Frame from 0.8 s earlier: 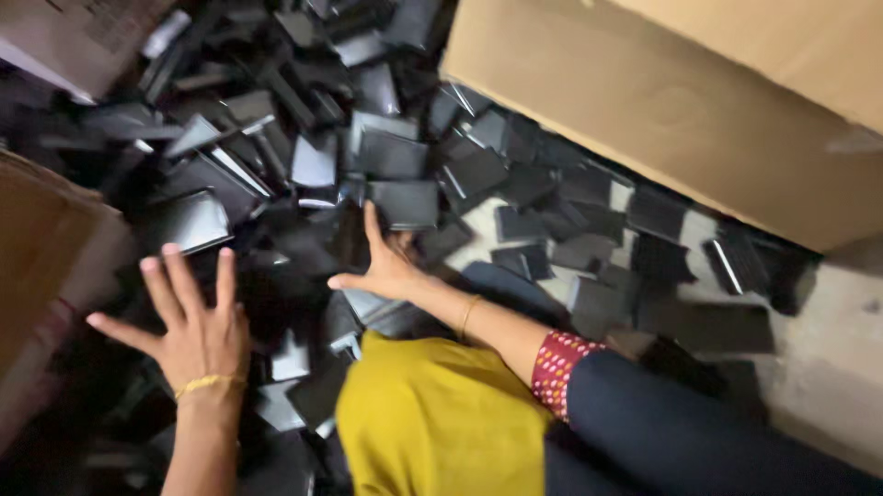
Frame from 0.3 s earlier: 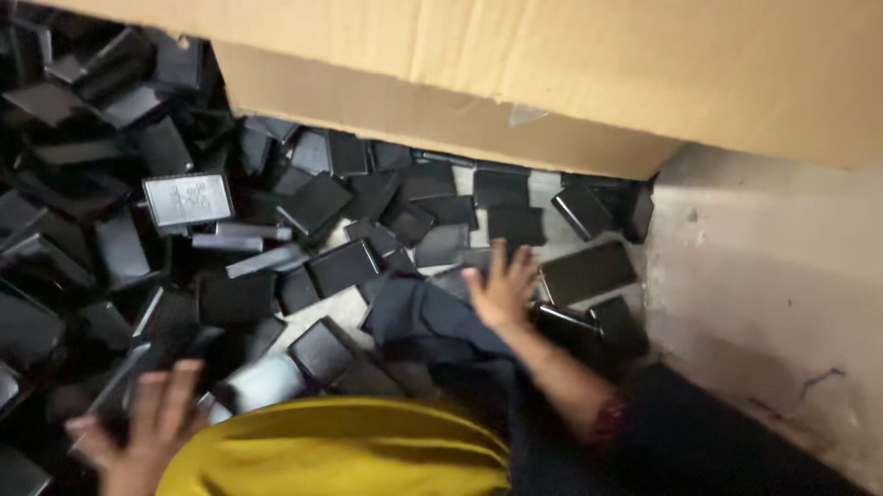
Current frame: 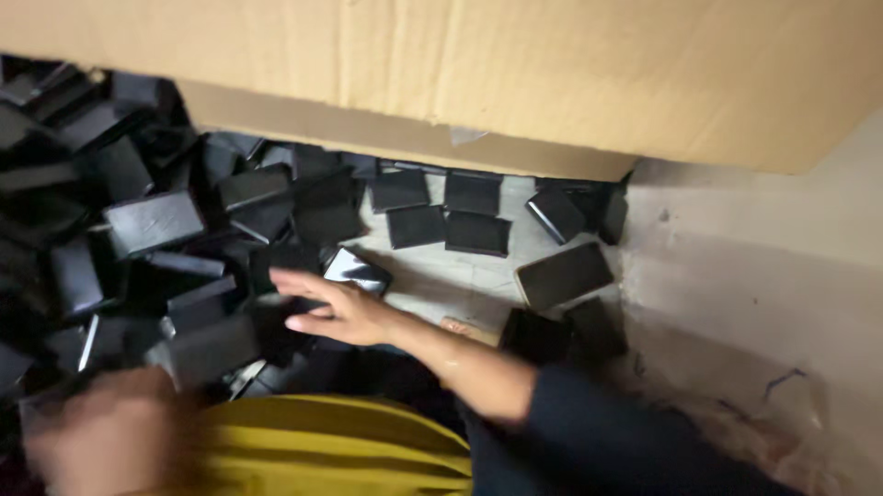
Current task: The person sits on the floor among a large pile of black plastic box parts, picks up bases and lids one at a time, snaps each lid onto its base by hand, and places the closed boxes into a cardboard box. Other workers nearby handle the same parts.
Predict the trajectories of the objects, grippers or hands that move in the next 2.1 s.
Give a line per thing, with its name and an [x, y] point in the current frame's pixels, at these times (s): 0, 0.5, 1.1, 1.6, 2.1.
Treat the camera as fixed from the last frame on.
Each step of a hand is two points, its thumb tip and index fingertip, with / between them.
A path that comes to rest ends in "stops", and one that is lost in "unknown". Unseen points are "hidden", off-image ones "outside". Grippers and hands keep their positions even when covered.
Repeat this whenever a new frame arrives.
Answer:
green-backed smartphone: [564, 276] [579, 272] [649, 271] [662, 277] [662, 277]
left hand: [175, 393]/[166, 394] [495, 400]/[486, 378] [529, 360]/[547, 335] [299, 292]/[301, 272] [268, 343]/[280, 290]
right hand: [308, 328]/[295, 283] [556, 318]/[515, 292] [651, 278]/[655, 241] [452, 216]/[468, 207] [300, 234]/[331, 194]

